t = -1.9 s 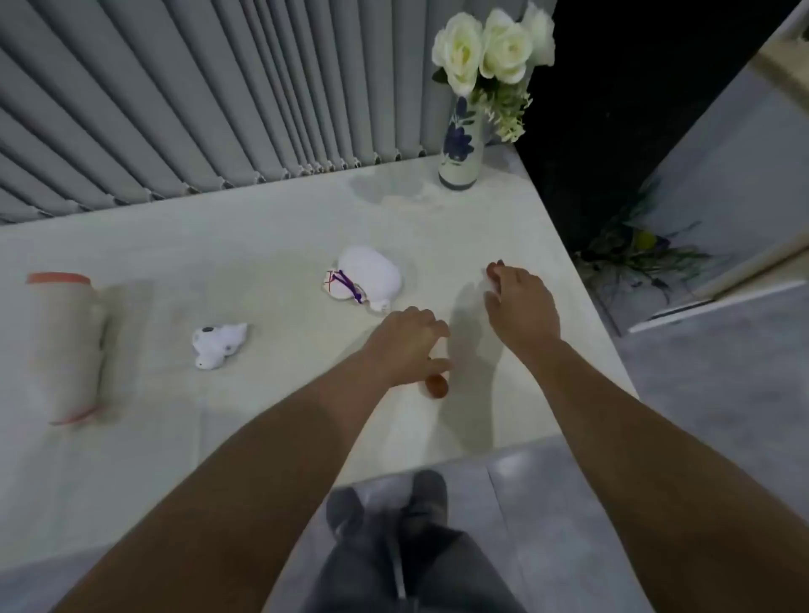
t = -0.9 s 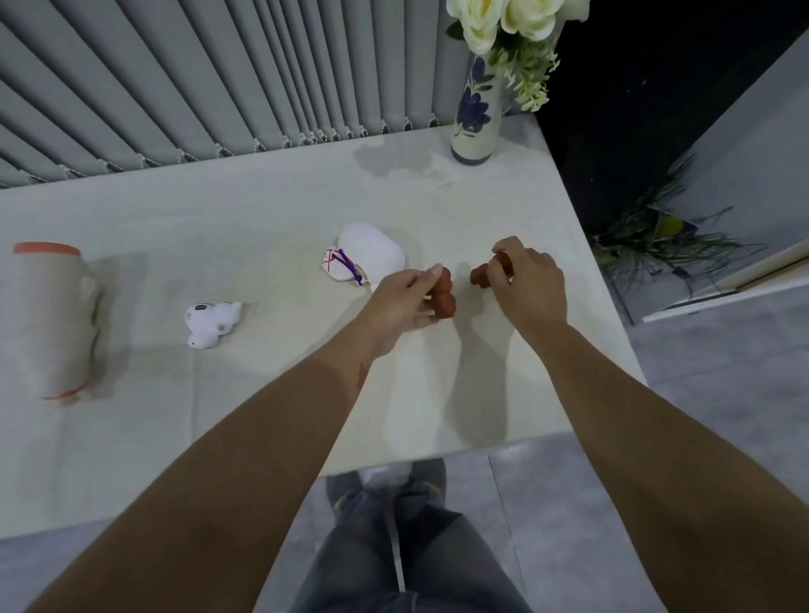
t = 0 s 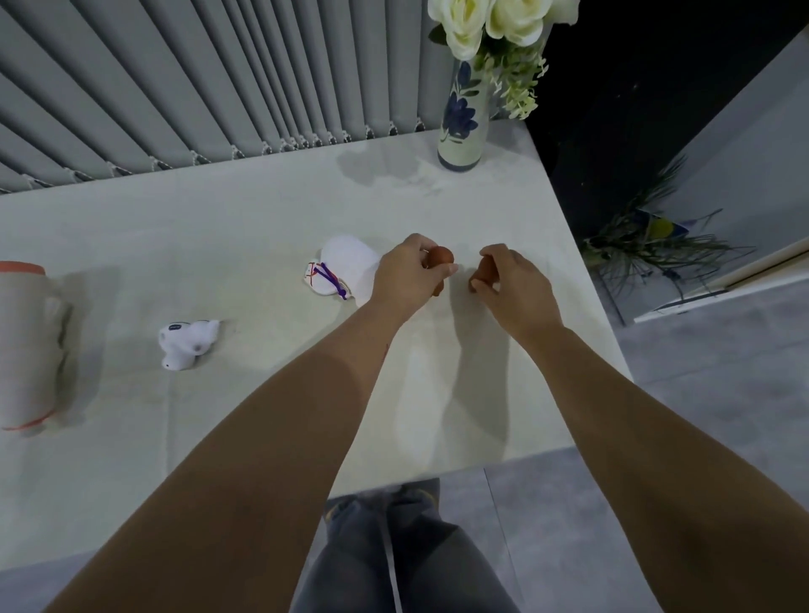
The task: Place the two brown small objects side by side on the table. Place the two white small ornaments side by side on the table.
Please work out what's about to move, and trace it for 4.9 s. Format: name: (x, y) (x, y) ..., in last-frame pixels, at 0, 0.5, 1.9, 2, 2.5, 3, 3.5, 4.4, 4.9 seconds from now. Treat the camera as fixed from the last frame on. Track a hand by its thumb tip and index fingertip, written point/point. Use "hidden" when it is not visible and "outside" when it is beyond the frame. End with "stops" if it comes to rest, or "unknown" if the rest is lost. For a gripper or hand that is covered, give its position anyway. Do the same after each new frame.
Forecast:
small brown figurine: (485, 272) (477, 267) (468, 254) stops
small white cat ornament: (188, 343) (188, 343) (188, 343) (188, 343) (188, 343) (188, 343) (199, 309) (242, 300) (268, 283)
white cat ornament with red and purple ribbon: (341, 269) (341, 269) (341, 269) (341, 269) (341, 269) (341, 269) (324, 256) (317, 268) (340, 254)
left hand: (456, 266)/(438, 255) (442, 269)/(449, 243) (439, 267)/(433, 237) (438, 268)/(431, 236) (344, 264)/(338, 238) (210, 363)/(195, 321) (223, 321)/(208, 299) (270, 309)/(249, 303) (281, 292)/(273, 282)
right hand: (479, 282)/(484, 260) (474, 274)/(477, 249) (467, 263)/(473, 239) (466, 264)/(477, 234) (395, 264)/(402, 230) (350, 300)/(347, 245) (351, 280)/(357, 239) (339, 284)/(341, 255) (370, 268)/(370, 241)

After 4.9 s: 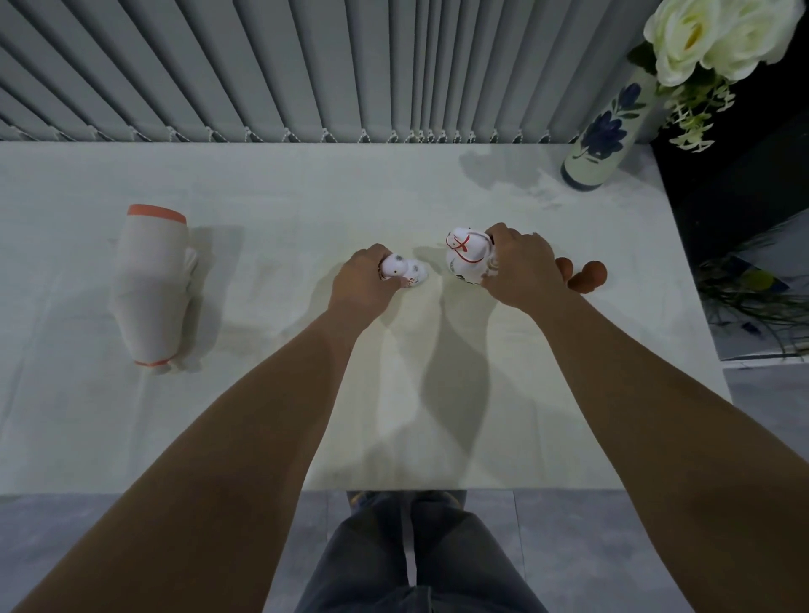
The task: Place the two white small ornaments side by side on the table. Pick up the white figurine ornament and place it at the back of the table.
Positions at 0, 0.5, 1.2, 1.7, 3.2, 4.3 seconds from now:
small white cat ornament: (403, 270) (424, 262) (427, 262) (424, 262) (435, 262) (435, 262)
white cat ornament with red and purple ribbon: (470, 254) (480, 255) (479, 258) (478, 259) (500, 261) (500, 261)
tall white doll figurine with orange base: (153, 287) (153, 287) (153, 287) (153, 287) (177, 284) (119, 228)
left hand: (402, 280)/(393, 269) (415, 269)/(411, 256) (412, 267)/(416, 247) (413, 267)/(411, 237) (118, 315)/(115, 247) (79, 250)/(89, 217)
right hand: (489, 272)/(494, 245) (512, 269)/(502, 239) (512, 275)/(496, 244) (508, 275)/(493, 237) (192, 337)/(169, 275) (51, 231)/(68, 182)

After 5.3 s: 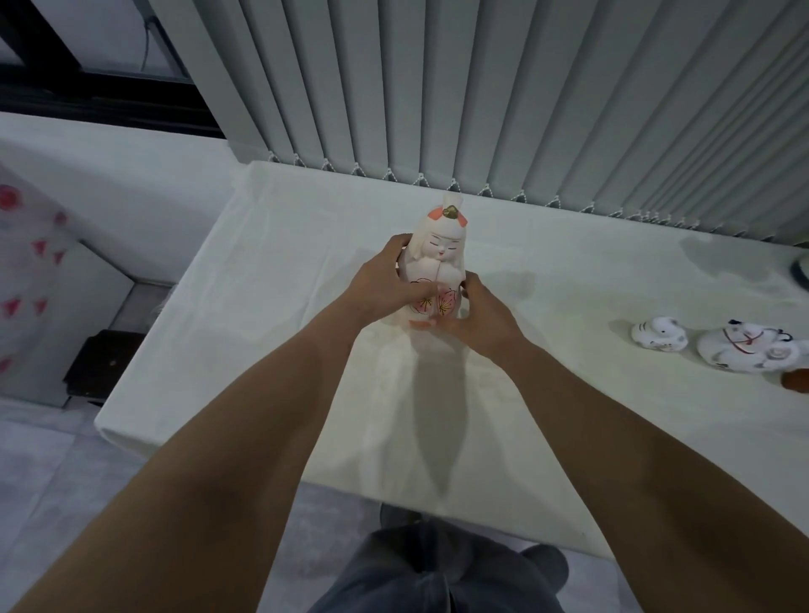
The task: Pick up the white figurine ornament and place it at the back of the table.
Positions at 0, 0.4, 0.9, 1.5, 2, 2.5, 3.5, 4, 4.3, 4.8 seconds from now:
tall white doll figurine with orange base: (436, 263) (527, 265) (614, 274) (626, 269) (622, 269) (624, 264) (779, 211) (787, 193) (785, 193) (779, 194)
left hand: (445, 287)/(424, 244) (532, 289)/(516, 242) (627, 299)/(605, 250) (637, 294)/(612, 250) (627, 296)/(598, 261) (626, 286)/(604, 255) (785, 231)/(756, 207) (800, 211)/(764, 192) (788, 216)/(759, 190) outside
right hand: (418, 320)/(446, 282) (502, 317)/(532, 287) (594, 323)/(620, 301) (629, 301)/(660, 273) (617, 304)/(652, 264) (619, 302)/(651, 268) (766, 243)/(808, 221) (772, 220)/outside (783, 235)/outside outside

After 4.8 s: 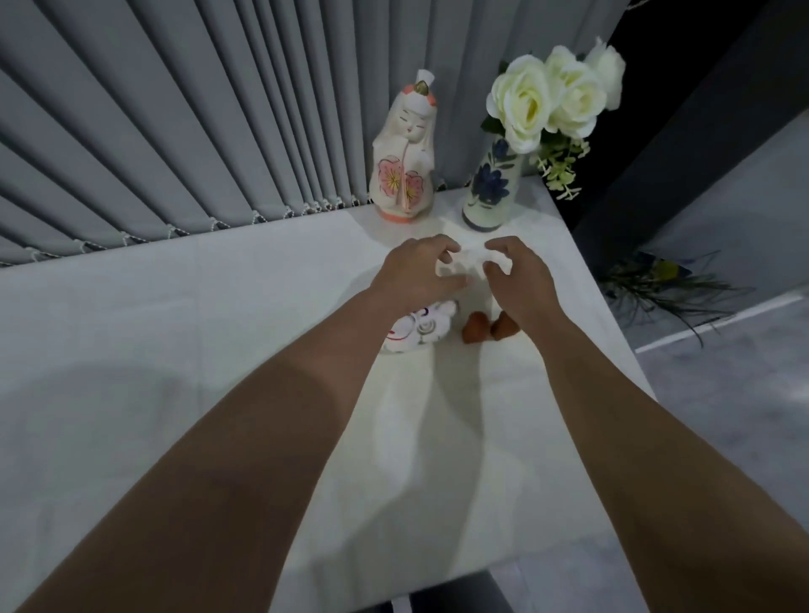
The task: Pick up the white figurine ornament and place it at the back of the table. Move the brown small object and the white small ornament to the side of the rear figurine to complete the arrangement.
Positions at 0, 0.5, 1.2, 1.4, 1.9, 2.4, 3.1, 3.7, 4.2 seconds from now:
small brown figurine: (475, 327) (480, 325) (475, 254) (477, 252) (475, 249) (471, 246) stops
small brown figurine: (504, 326) (509, 326) (509, 249) (503, 251) (501, 253) (497, 248) stops
left hand: (470, 277)/(457, 252) (486, 338)/(479, 313) (477, 260)/(474, 239) (477, 257)/(474, 244) (476, 257)/(474, 233) (471, 255)/(472, 227) (416, 264)/(410, 254) (344, 350)/(338, 323) (328, 348)/(325, 329)
right hand: (492, 261)/(489, 244) (506, 329)/(510, 302) (506, 250)/(511, 238) (500, 254)/(505, 243) (504, 260)/(501, 246) (498, 255)/(494, 238) (478, 266)/(488, 241) (413, 352)/(410, 301) (411, 346)/(418, 315)

